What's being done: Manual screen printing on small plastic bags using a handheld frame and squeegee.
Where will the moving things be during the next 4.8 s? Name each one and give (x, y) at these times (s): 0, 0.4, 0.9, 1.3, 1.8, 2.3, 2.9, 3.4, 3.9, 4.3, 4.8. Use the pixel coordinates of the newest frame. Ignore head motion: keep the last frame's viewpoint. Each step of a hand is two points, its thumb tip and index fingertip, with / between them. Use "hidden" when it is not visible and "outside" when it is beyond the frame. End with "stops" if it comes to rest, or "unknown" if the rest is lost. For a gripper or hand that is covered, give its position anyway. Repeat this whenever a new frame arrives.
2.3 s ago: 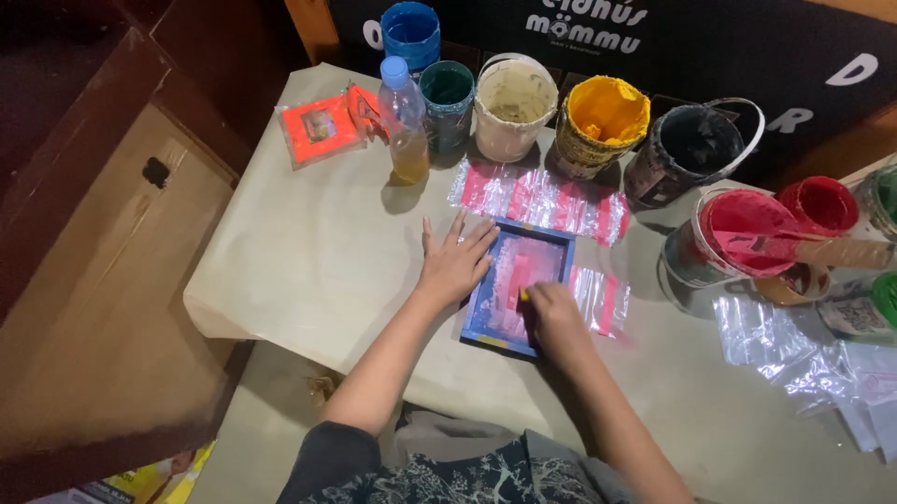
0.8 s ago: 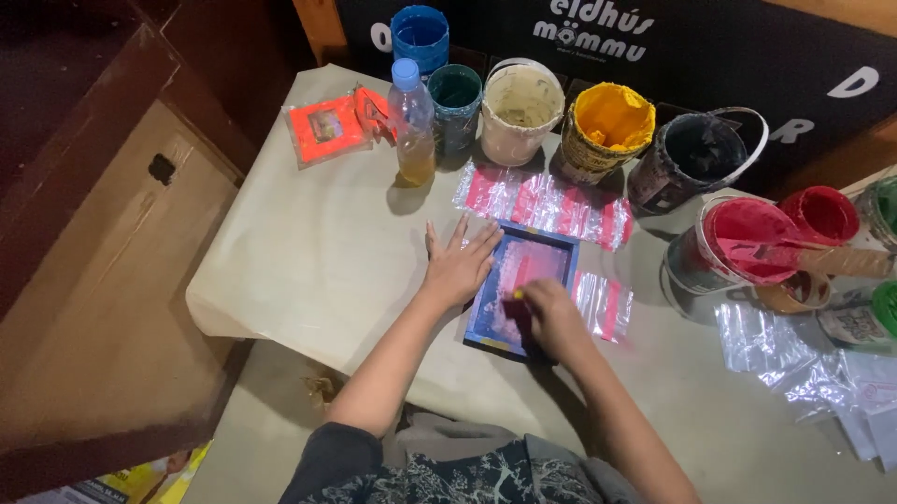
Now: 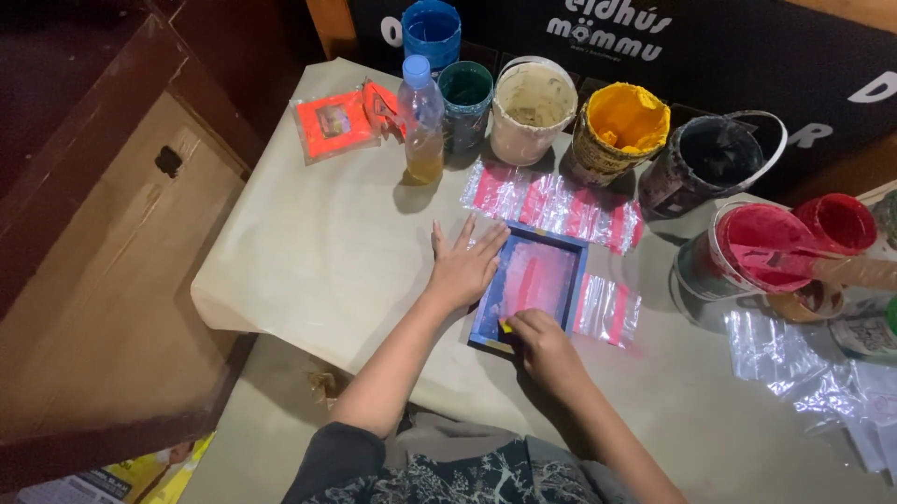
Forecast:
small yellow squeegee: (507, 328) (545, 266) (521, 313) (546, 294) (545, 272) (540, 325) (549, 288) (536, 326) (536, 274) (525, 336) (551, 247)
left hand: (497, 258)/(510, 229) (497, 259)/(509, 231) (497, 260)/(510, 230) (502, 270)/(507, 246) (505, 324)/(506, 265) (506, 321)/(506, 265) (507, 319)/(506, 265) (507, 319)/(507, 264) (506, 318)/(506, 263) (506, 317)/(506, 264) (510, 276)/(512, 240)
right hand: (517, 337)/(505, 323) (553, 277)/(542, 267) (532, 325)/(519, 310) (549, 301)/(545, 293) (554, 281)/(545, 269) (550, 331)/(537, 323) (561, 297)/(553, 285) (541, 332)/(533, 326) (546, 285)/(538, 271) (537, 343)/(527, 332) (560, 256)/(556, 248)

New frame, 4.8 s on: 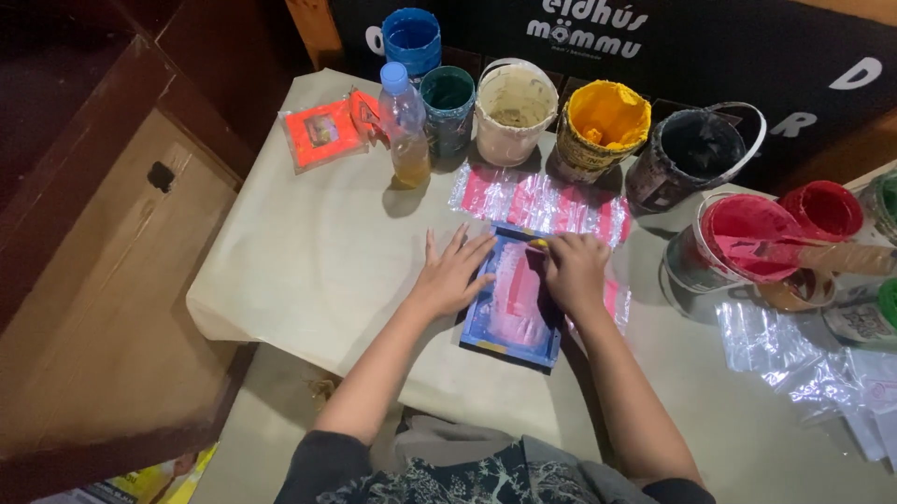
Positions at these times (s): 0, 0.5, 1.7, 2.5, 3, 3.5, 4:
small yellow squeegee: (538, 245) (515, 285) (497, 308) (524, 263) (524, 315) (541, 264) (521, 321)
left hand: (496, 275)/(497, 240) (492, 264)/(499, 236) (484, 262)/(500, 236) (485, 264)/(499, 236) (487, 265)/(501, 237) (479, 353)/(491, 261) (478, 348)/(489, 264)
right hand: (547, 253)/(543, 246) (523, 297)/(517, 280) (508, 316)/(497, 302) (533, 271)/(524, 262) (533, 325)/(524, 313) (550, 272)/(544, 263) (532, 329)/(522, 316)

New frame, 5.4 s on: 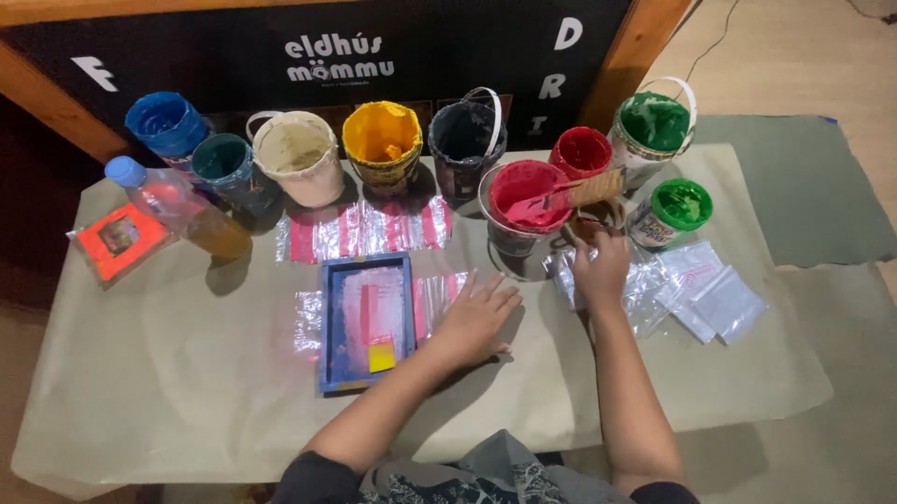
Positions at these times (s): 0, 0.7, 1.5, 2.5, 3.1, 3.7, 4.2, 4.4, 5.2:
small yellow squeegee: (381, 356) (381, 356) (394, 355) (371, 334) (378, 274) (374, 359) (362, 296) (366, 333) (347, 300)
left hand: (508, 350)/(518, 299) (511, 331)/(513, 294) (335, 377)/(329, 306) (328, 388)/(323, 328) (331, 375)/(329, 292) (331, 373)/(328, 290) (332, 374)/(328, 292) (333, 373)/(330, 290) (327, 372)/(320, 288)
right hand: (580, 245)/(586, 235) (694, 279)/(698, 278) (411, 358)/(405, 353) (389, 335)/(390, 325) (390, 272)/(388, 270) (398, 362)/(379, 356) (385, 298)/(366, 290) (390, 334)/(369, 330) (371, 297)/(352, 295)

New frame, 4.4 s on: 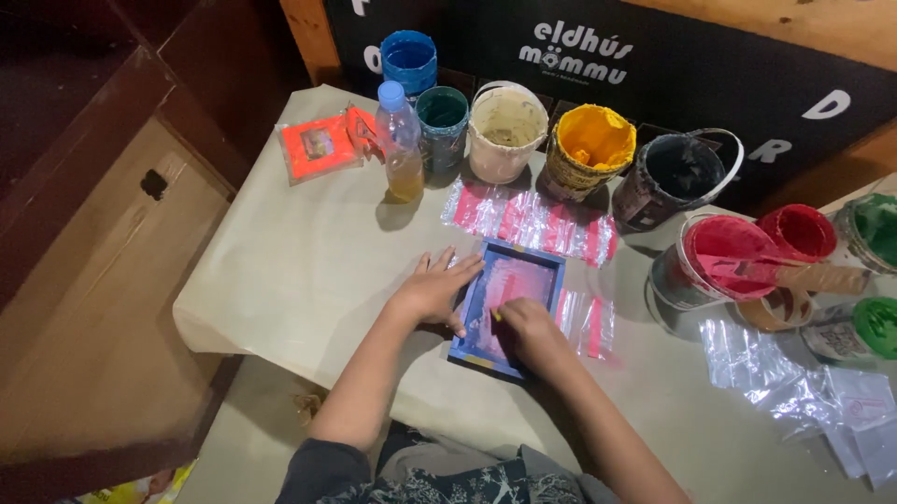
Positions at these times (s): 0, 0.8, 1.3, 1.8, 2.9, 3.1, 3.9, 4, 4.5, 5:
small yellow squeegee: (496, 315) (491, 277) (485, 345) (511, 274) (520, 304) (513, 342) (516, 290) (510, 311) (514, 320) (496, 270)
left hand: (464, 339)/(484, 262) (465, 336)/(480, 257) (465, 337)/(480, 263) (467, 360)/(480, 280) (471, 330)/(489, 253) (472, 330)/(490, 254) (465, 363)/(481, 273) (464, 363)/(481, 273) (465, 359)/(480, 278) (469, 335)/(480, 280)
right hand: (511, 325)/(494, 313) (508, 283)/(491, 274) (501, 355)/(479, 342) (524, 284)/(512, 270) (529, 313)/(519, 302) (525, 353)/(512, 339) (529, 300)/(516, 288) (522, 322)/(511, 308) (527, 333)/(513, 316) (510, 280)/(498, 268)

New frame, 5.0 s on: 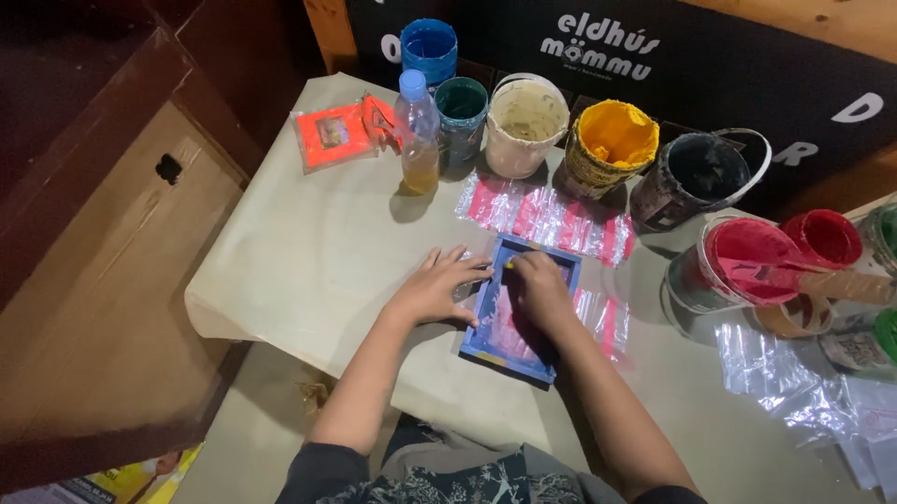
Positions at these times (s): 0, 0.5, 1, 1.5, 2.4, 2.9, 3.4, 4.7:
small yellow squeegee: (509, 266) (502, 343) (522, 266) (511, 335) (526, 345) (530, 273) (517, 356) (557, 244)
left hand: (481, 331)/(493, 276) (480, 338)/(494, 275) (480, 342)/(494, 274) (480, 339)/(493, 273) (478, 351)/(494, 269) (478, 344)/(493, 274) (473, 341)/(493, 268) (484, 297)/(469, 298)
right hand: (523, 277)/(511, 264) (514, 349)/(499, 338) (527, 274)/(521, 263) (518, 355)/(500, 342) (538, 354)/(521, 338) (541, 281)/(529, 272) (510, 360)/(503, 346) (635, 312)/(627, 304)

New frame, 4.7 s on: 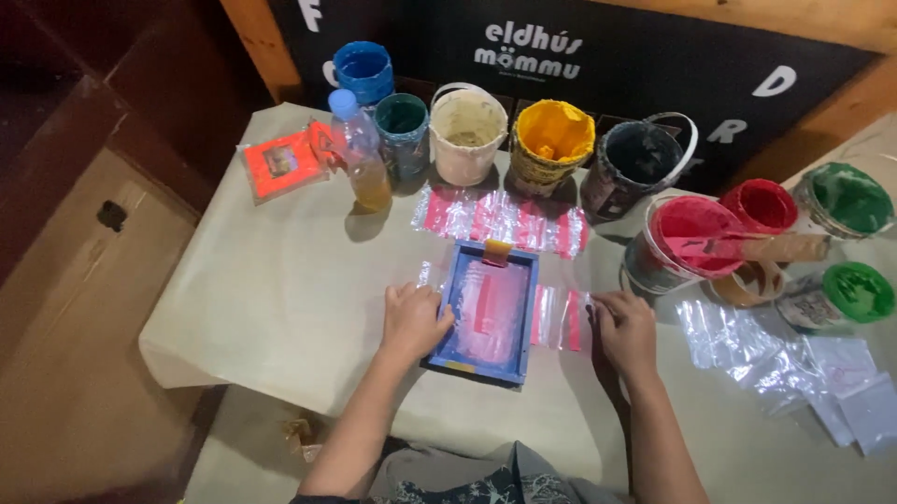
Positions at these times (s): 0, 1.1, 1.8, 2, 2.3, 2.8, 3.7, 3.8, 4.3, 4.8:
blue screen printing frame: (485, 311) (487, 309) (481, 311) (469, 306) (446, 300) (466, 307) (486, 308) (476, 305) (484, 307) (494, 307)
clear plastic bag with pink stripes: (562, 318) (563, 316) (558, 315) (556, 315) (552, 317) (585, 321) stops
left hand: (450, 308)/(436, 312) (451, 306)/(435, 320) (446, 304)/(428, 321) (432, 303)/(416, 317) (409, 301)/(395, 317) (430, 302)/(414, 315) (445, 303)/(434, 313) (436, 303)/(423, 313) (445, 303)/(432, 312) (453, 303)/(442, 313)
right hand: (599, 304)/(591, 297) (591, 320)/(589, 316) (592, 318)/(589, 312) (594, 319)/(591, 312) (611, 325)/(608, 317) (646, 328)/(643, 320) (539, 360)/(533, 336) (533, 364)/(522, 342) (532, 366)/(525, 359) (542, 365)/(536, 361)

